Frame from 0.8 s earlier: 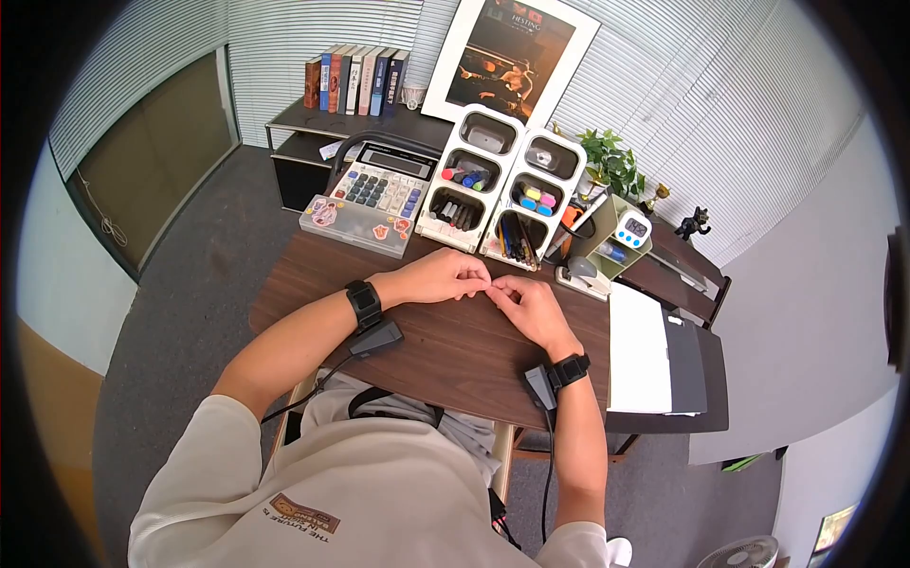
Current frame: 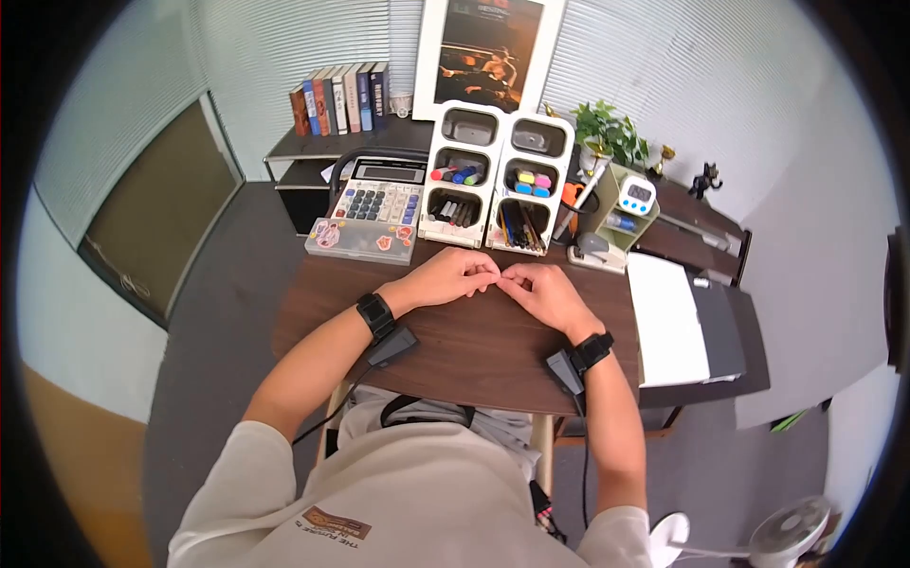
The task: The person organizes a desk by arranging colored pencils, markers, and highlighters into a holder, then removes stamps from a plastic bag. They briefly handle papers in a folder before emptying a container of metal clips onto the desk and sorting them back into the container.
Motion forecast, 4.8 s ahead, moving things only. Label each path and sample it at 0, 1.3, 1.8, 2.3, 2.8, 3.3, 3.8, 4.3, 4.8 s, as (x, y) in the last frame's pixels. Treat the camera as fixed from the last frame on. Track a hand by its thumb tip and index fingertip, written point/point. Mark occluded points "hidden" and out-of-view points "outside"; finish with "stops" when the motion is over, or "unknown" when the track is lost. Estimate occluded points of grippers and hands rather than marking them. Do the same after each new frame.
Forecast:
clear plastic zip bag: (621, 223) (621, 223) (621, 223) (622, 221) (623, 220) (641, 231) (544, 319) (467, 331) (470, 327)
left hand: (493, 281)/(495, 283) (442, 276)/(445, 267) (360, 214)/(368, 233) (375, 225)/(378, 245) (377, 230)/(380, 246) (380, 231)/(381, 248) (420, 331)/(437, 287) (436, 377)/(467, 283) (435, 362)/(449, 287)
right hand: (502, 283)/(505, 278) (506, 284)/(506, 283) (545, 284)/(550, 290) (617, 230)/(618, 227) (619, 230)/(620, 229) (666, 225)/(669, 220) (585, 281)/(581, 282) (504, 285)/(497, 290) (513, 296)/(506, 310)

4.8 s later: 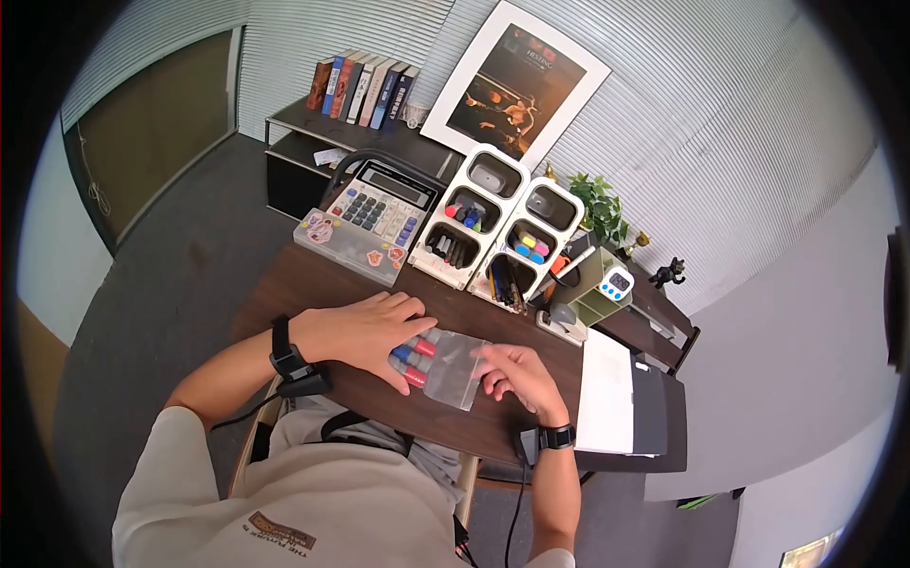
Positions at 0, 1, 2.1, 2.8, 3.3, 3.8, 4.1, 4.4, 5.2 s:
clear plastic zip bag: (439, 365) (423, 370) (433, 372) (457, 354) (458, 357) (466, 354) (462, 350) (460, 351) (469, 349)
red and gray stamp: (409, 373) (406, 377) (412, 378) (432, 370) (434, 369) (437, 366) (434, 358) (441, 368) (464, 383)
red and gray stamp: (421, 345) hidden hidden (435, 338) (440, 339) (447, 338) (442, 333) (443, 338) (455, 350)
blue and gray stamp: (411, 356) hidden hidden (430, 352) (432, 352) (435, 348) (433, 342) (435, 348) (449, 365)
left hand: (400, 391)/(431, 322) (450, 347)/(436, 362) (442, 365)/(431, 361) (421, 383)/(439, 329) (422, 385)/(462, 318) (425, 376)/(456, 318) (423, 369)/(452, 316) (417, 375)/(452, 319) (427, 348)/(413, 337)
right hand: (487, 347)/(475, 357) (458, 351)/(450, 355) (455, 363)/(452, 371) (492, 352)/(510, 367) (487, 346)/(460, 359) (498, 358)/(476, 349) (488, 380)/(461, 347) (480, 356)/(476, 358) (472, 369)/(488, 381)

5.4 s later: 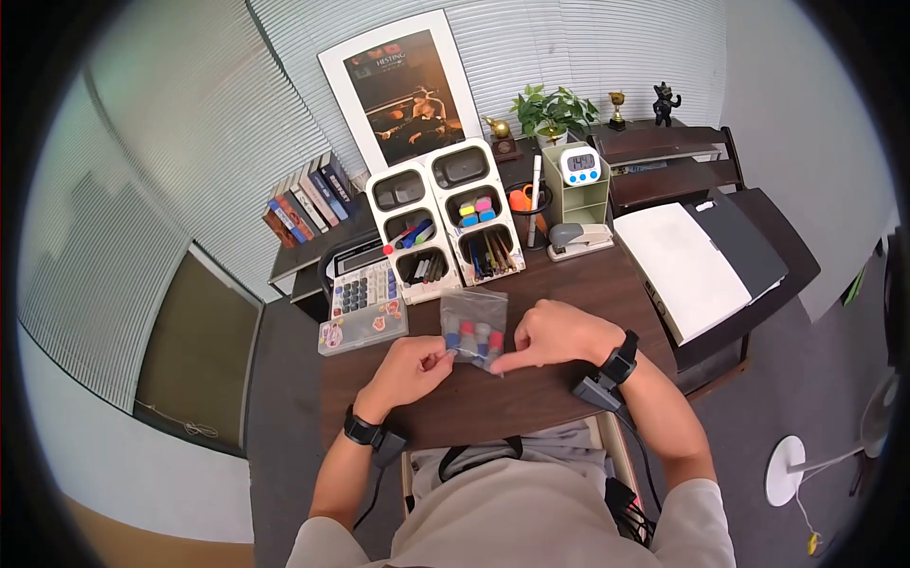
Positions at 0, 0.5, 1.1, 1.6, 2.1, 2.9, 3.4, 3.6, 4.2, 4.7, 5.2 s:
clear plastic zip bag: (473, 328) (469, 330) (471, 339) (465, 326) (450, 329) (409, 326) (446, 316) (464, 311) (567, 295) stops
red and gray stamp: (495, 345) hidden hidden hidden (508, 343) (499, 335) (502, 354) (502, 354) (502, 354) (515, 396) (453, 312)
blue and gray stamp: (482, 341) hidden hidden hidden hidden (442, 350) (442, 350) (424, 393) (434, 363) (437, 365) (407, 307)
blue and gray stamp: (452, 335) hidden hidden hidden hidden (476, 344) stops
left hand: (455, 360)/(434, 366) (452, 353)/(434, 365) (444, 341)/(434, 359) (424, 307)/(412, 333) (394, 309)/(389, 336) (334, 309)/(337, 332) (404, 340)/(418, 340) (438, 399)/(439, 366) (439, 375)/(441, 356) (432, 383)/(433, 362) (405, 317)/(410, 289)
right hand: (498, 361)/(537, 354) (498, 346)/(521, 351) (502, 325)/(522, 338) (492, 355)/(490, 310) (495, 361)/(484, 325) (499, 350)/(488, 313) (504, 306)/(506, 297) (527, 291)/(517, 278) (597, 255)/(584, 245) (540, 403)/(522, 383) (470, 321)/(468, 309)

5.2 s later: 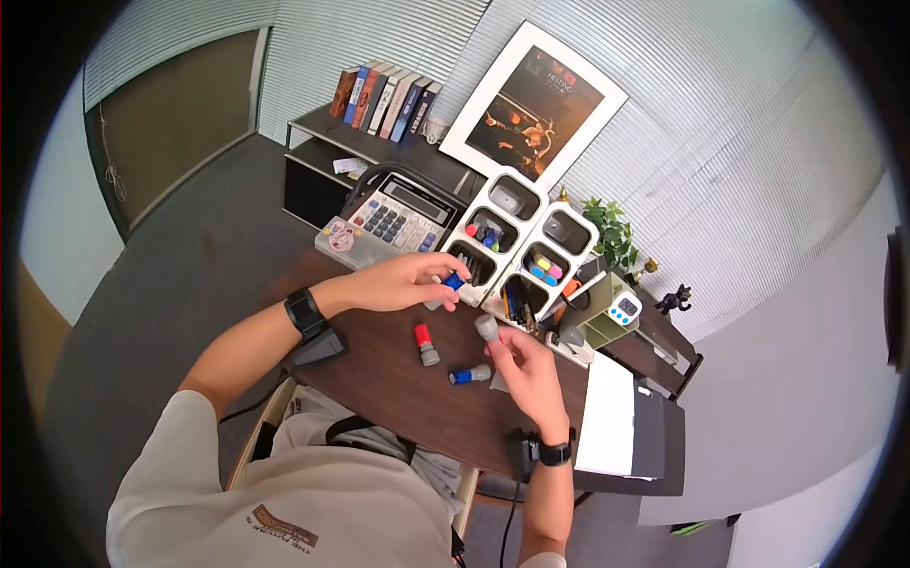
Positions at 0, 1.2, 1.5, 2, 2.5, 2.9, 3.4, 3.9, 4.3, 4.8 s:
red and gray stamp: (489, 331) (445, 313) (445, 313) (445, 313) (461, 316) (464, 315) (463, 311) stops
red and gray stamp: (425, 344) (370, 342) (388, 332) (411, 300) (431, 314) stops
blue and gray stamp: (446, 288) (428, 305) (428, 305) (428, 305) (453, 299) (461, 303) (453, 305) (449, 303) stops
blue and gray stamp: (469, 375) (469, 404) (472, 338) (465, 325) (471, 328) (471, 330) (455, 326) stops
left hand: (450, 300)/(469, 281) (373, 360)/(384, 338) (389, 347)/(405, 338) (412, 309)/(435, 292) (431, 317)/(461, 307) (434, 323)/(465, 293) (435, 327)/(468, 302) (434, 330)/(462, 299) (439, 331)/(454, 295) (434, 327)/(446, 281)
right hand: (490, 347)/(491, 335) (471, 414)/(470, 395) (471, 349)/(478, 327) (464, 334)/(472, 314) (463, 336)/(473, 304) (465, 342)/(484, 311) (450, 344)/(473, 303) (450, 336)/(466, 303) (445, 336)/(464, 301) (449, 338)/(470, 307)

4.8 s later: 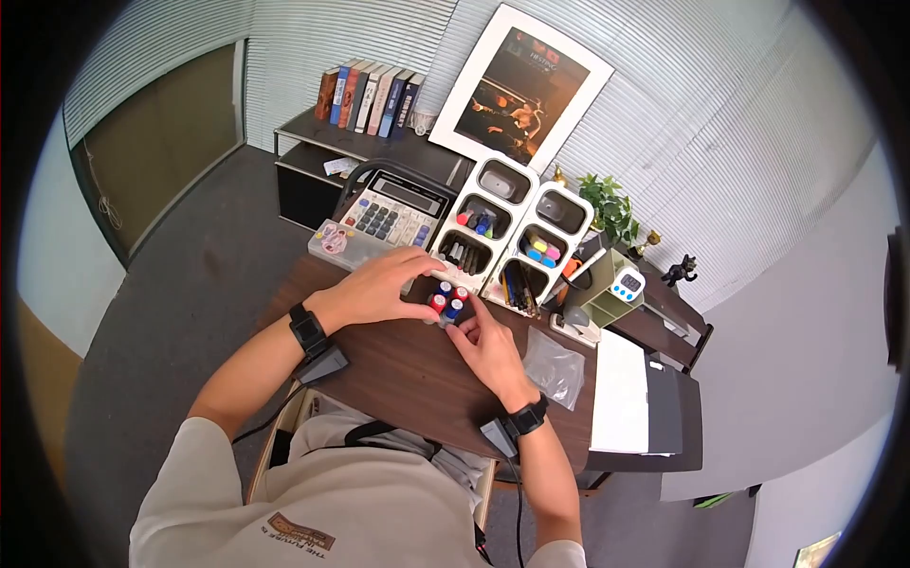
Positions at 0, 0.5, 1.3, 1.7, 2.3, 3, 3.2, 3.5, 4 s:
clear plastic zip bag: (555, 368) (555, 368) (476, 363) (455, 380) (462, 345) (439, 385) (428, 380) (425, 370) (432, 371)
left hand: (432, 321)/(440, 273) (431, 289)/(429, 276) (436, 379)/(429, 353) (435, 349)/(417, 340) (424, 304)/(410, 323) (414, 422)/(465, 350) (402, 409)/(449, 343) (398, 403)/(438, 334) (404, 412)/(445, 339)
right hand: (450, 330)/(470, 297) (524, 371)/(560, 334) (475, 359)/(475, 351) (467, 360)/(460, 352) (502, 358)/(491, 355) (470, 360)/(456, 366) (467, 355)/(452, 366) (472, 351)/(473, 380) (460, 376)/(464, 394)

